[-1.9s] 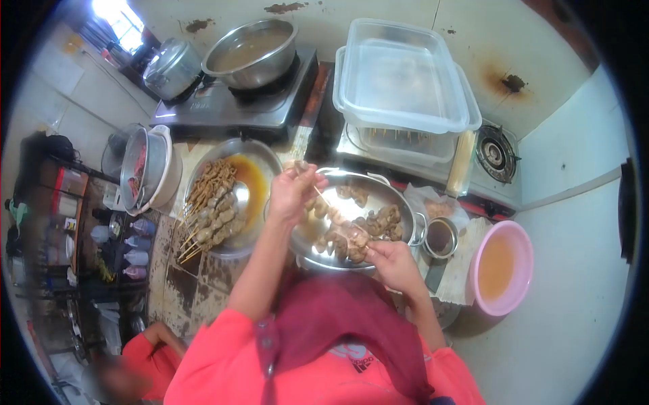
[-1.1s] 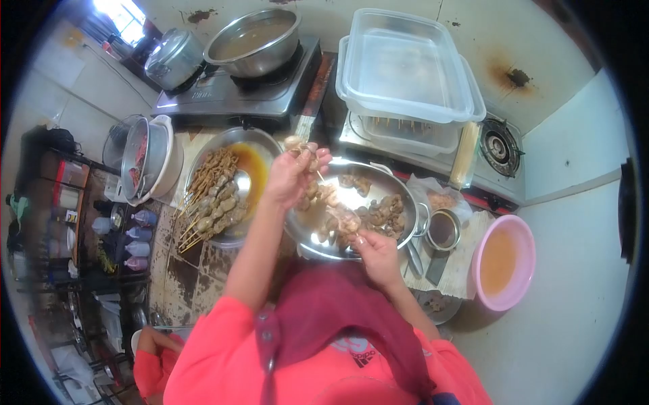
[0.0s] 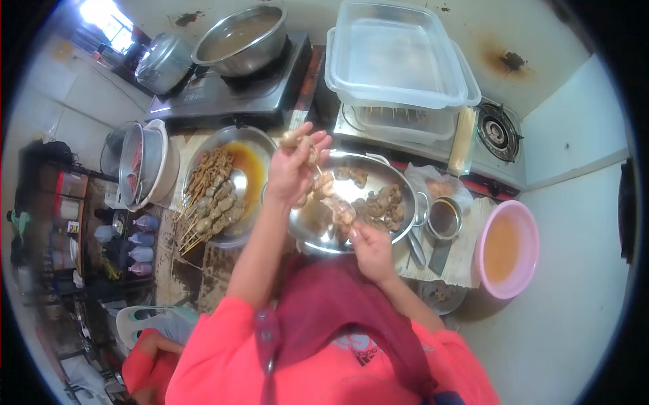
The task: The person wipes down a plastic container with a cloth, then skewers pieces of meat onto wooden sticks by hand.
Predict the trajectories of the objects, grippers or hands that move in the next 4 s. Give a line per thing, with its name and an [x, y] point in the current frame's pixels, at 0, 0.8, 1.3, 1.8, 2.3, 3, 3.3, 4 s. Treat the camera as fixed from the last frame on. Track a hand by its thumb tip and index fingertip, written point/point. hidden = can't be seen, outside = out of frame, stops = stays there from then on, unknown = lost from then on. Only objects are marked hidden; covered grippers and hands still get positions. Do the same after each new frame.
wooden skewer threaded with pale meat: [328, 190] [326, 196] [322, 201] [323, 201] [321, 202] [326, 197] [334, 191] [318, 208]
left hand: [304, 138]/[312, 129] [299, 149]/[310, 146] [297, 153]/[307, 150] [296, 159]/[304, 158] [296, 161]/[306, 161] [303, 148]/[315, 148] [316, 153]/[316, 148] [283, 170]/[294, 169]
right hand: [352, 231]/[345, 228] [349, 237]/[342, 235] [345, 239]/[338, 239] [346, 237]/[344, 235] [341, 239]/[338, 239] [350, 236]/[345, 234] [362, 232]/[356, 231] [347, 243]/[341, 244]

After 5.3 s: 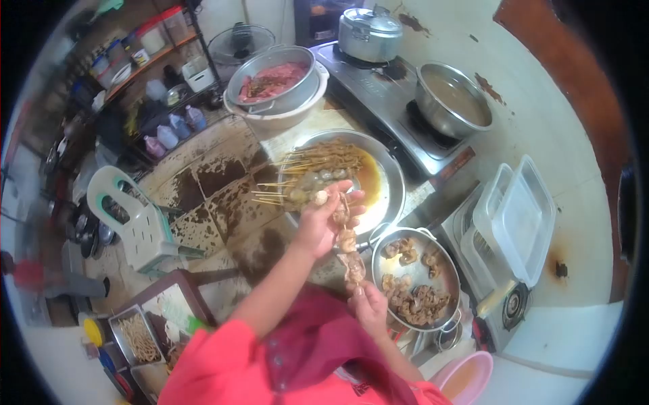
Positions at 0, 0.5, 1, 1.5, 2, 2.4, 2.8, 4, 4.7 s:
wooden skewer threaded with pale meat: [348, 244] [384, 270] [435, 277] [436, 285] [429, 296] [429, 297] [428, 294] [445, 288] [436, 293]
left hand: [332, 192]/[347, 186] [396, 227]/[404, 230] [448, 237]/[452, 241] [449, 246]/[453, 251] [441, 259]/[444, 265] [438, 260]/[441, 266] [440, 260]/[443, 265] [460, 250]/[464, 253] [449, 266]/[450, 271]
right hand: [356, 290]/[347, 289] [375, 308]/[365, 306] [421, 312]/[412, 310] [424, 319]/[421, 317] [419, 329]/[414, 325] [420, 329]/[416, 330] [417, 325]/[411, 322] [430, 321]/[423, 317] [428, 319]/[424, 315]

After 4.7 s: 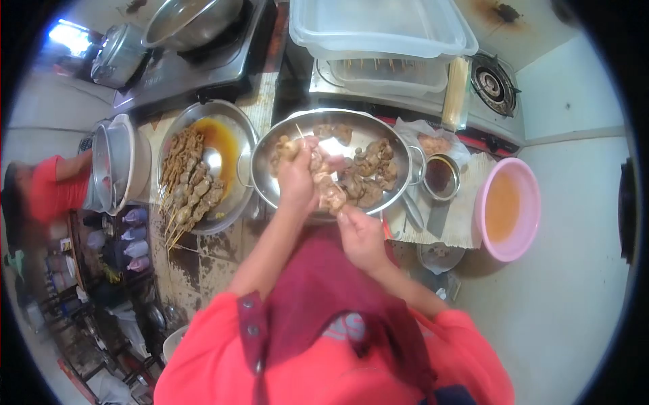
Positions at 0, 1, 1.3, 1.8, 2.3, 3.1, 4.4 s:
wooden skewer threaded with pale meat: [323, 180] [329, 175] [333, 168] [322, 175] [324, 170] [322, 170] [319, 174]
left hand: [306, 139]/[320, 139] [320, 133]/[328, 137] [315, 127]/[332, 121] [280, 127]/[287, 113] [292, 128]/[299, 121] [284, 129]/[289, 124] [287, 129]/[290, 125]
right hand: [342, 216]/[337, 213] [346, 213]/[344, 206] [354, 209]/[340, 212] [350, 212]/[342, 210] stops

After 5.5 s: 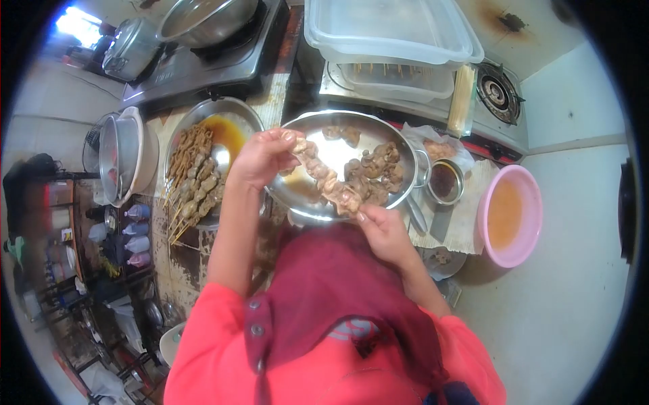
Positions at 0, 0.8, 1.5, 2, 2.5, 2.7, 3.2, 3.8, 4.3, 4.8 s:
wooden skewer threaded with pale meat: [326, 177] [322, 173] [322, 173] [320, 175] [320, 173] [319, 170] [348, 144] [349, 145] [340, 149] [318, 155]
left hand: [292, 135]/[299, 136] [292, 126]/[299, 123] [286, 125]/[290, 119] [291, 132]/[297, 128] [288, 129]/[300, 131] [289, 125]/[301, 124] [344, 130]/[351, 132] [345, 143]/[355, 145] [338, 144]/[346, 144] [321, 138]/[325, 136]
right hand: [361, 216]/[363, 222] [357, 216]/[357, 219] [357, 215]/[359, 218] [354, 213]/[353, 216] [355, 212]/[352, 216] [352, 209]/[345, 214] [353, 201]/[347, 197] [356, 197]/[351, 196] [349, 200]/[344, 199] [343, 206]/[339, 202]

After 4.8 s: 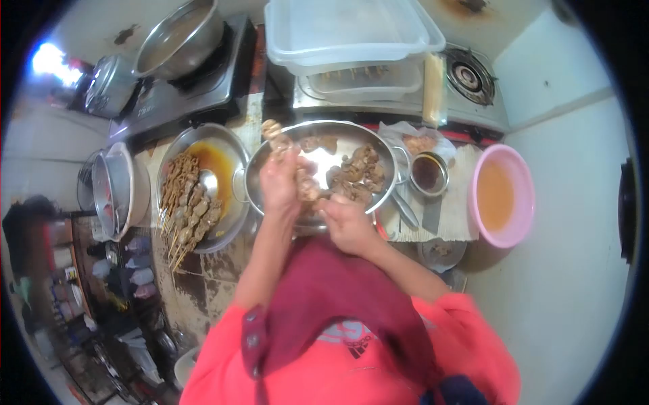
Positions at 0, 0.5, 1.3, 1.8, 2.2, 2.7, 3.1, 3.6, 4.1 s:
wooden skewer threaded with pale meat: [294, 167] [346, 135] [341, 132] [369, 129] [302, 129] [229, 201] [229, 202] [228, 200] [225, 192]
left hand: [294, 151]/[298, 149] [335, 156]/[344, 152] [345, 162]/[349, 155] [343, 185]/[344, 181] [316, 199]/[318, 198] [242, 236]/[241, 244] [247, 235]/[249, 243] [245, 231]/[247, 238] [245, 206]/[246, 204]
right hand: [325, 212]/[321, 209] [349, 184]/[344, 180] [353, 183]/[344, 185] [362, 181]/[352, 182] [323, 190]/[319, 179] [356, 191]/[353, 188] [390, 167]/[387, 165] [434, 151]/[431, 148] [437, 134]/[440, 135]

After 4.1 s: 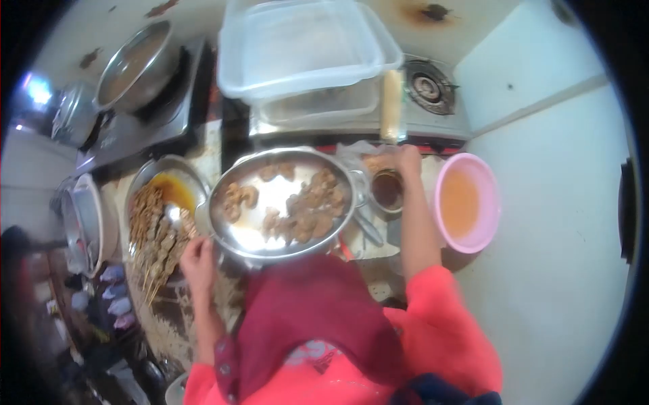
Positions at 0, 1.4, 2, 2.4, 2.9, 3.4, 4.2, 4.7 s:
bare wooden skewer: hidden [311, 184] [298, 170] [293, 174] [292, 206] hidden hidden [254, 172]
curled piece of meat: hidden [254, 215] [288, 209] [291, 210] [285, 217] [282, 217] [284, 216] [288, 217]
left hand: [209, 242]/[210, 240] [242, 220]/[254, 205] [278, 209]/[275, 200] [282, 211]/[279, 207] [290, 227]/[283, 209] [286, 228]/[290, 231] [294, 241]/[295, 235] [291, 240]/[296, 234]
right hand: [396, 150]/[400, 151] [306, 224]/[302, 222] [292, 204]/[291, 191] [298, 200]/[298, 194] [292, 212]/[290, 205] [284, 221]/[286, 214] [286, 234]/[289, 228] [278, 216]/[274, 202]

